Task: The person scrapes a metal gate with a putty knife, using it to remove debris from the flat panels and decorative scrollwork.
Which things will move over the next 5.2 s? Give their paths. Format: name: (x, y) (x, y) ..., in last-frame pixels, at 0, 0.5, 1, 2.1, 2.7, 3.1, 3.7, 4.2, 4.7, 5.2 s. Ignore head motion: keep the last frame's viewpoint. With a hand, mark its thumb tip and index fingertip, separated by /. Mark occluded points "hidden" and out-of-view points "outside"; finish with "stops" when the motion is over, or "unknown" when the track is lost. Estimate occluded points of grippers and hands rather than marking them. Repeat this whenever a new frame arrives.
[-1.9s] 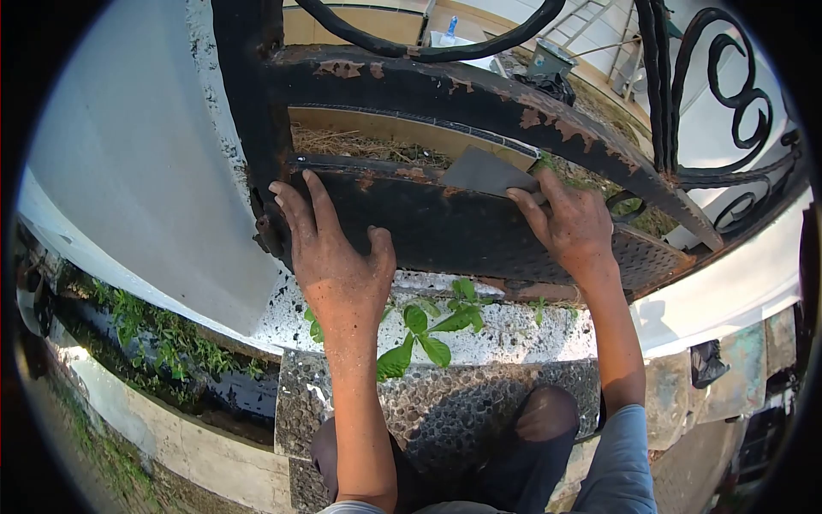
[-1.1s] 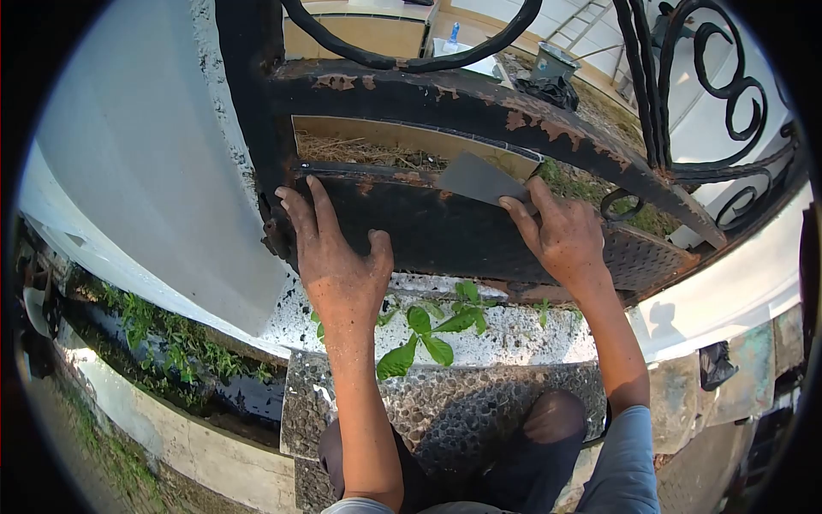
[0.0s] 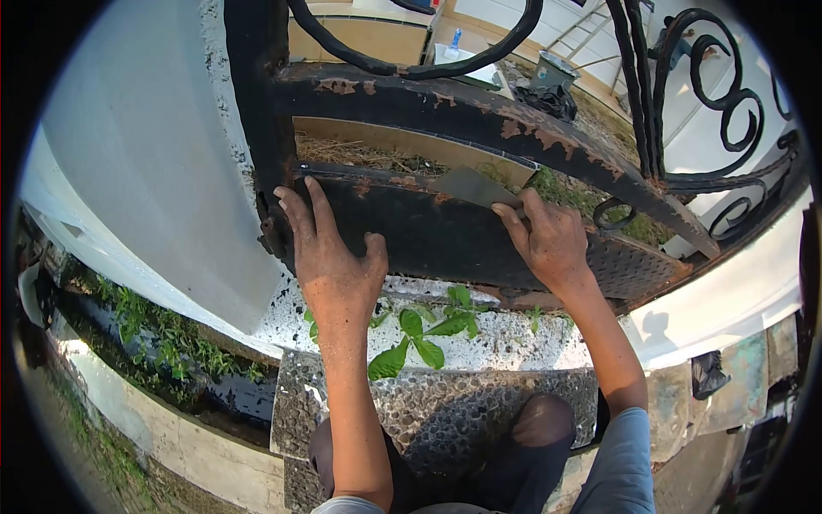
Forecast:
wide metal putty knife: (484, 190) (481, 187) (482, 177) (478, 185) (461, 185) (457, 175) (458, 177) (464, 186) (455, 176) (466, 194)
left hand: (360, 239)/(306, 180) (359, 238)/(306, 178) (355, 243)/(306, 180) (360, 242)/(307, 181) (360, 241)/(307, 180) (355, 245)/(306, 180) (355, 244)/(306, 179) (344, 245)/(304, 177) (346, 246)/(306, 178) (329, 248)/(305, 179)
right hand: (496, 208)/(523, 215) (497, 208)/(521, 204) (495, 191)/(508, 175) (487, 214)/(512, 207) (478, 206)/(500, 202) (474, 194)/(490, 193) (470, 202)/(494, 189) (481, 209)/(505, 209) (472, 199)/(497, 198) (485, 218)/(504, 211)

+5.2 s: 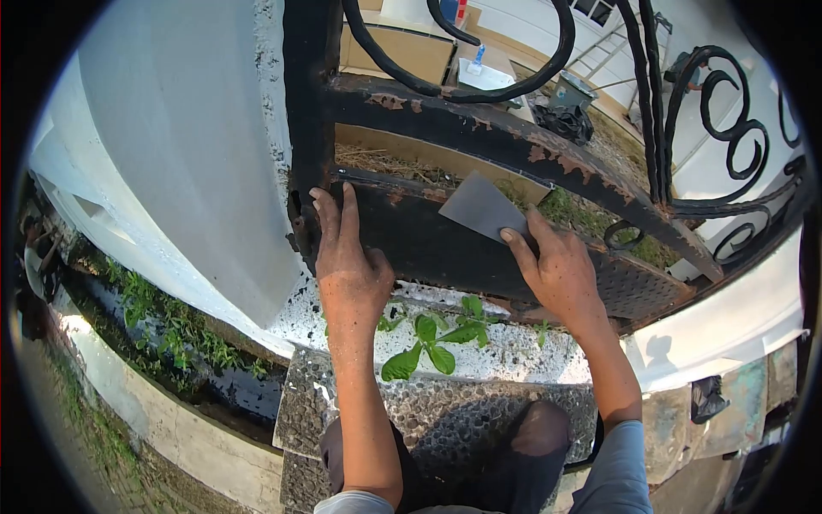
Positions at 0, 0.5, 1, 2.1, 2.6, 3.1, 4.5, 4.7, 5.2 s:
wide metal putty knife: (492, 209) (476, 199) (479, 195) (486, 196) (476, 189) (474, 194) (473, 189) (469, 196) (475, 192)
right hand: (508, 233)/(524, 227) (491, 216)/(513, 219) (496, 217)/(513, 205) (499, 217)/(518, 216) (489, 212)/(512, 208) (489, 216)/(511, 215) (486, 211)/(507, 206) (485, 215)/(505, 208) (487, 209)/(502, 212)

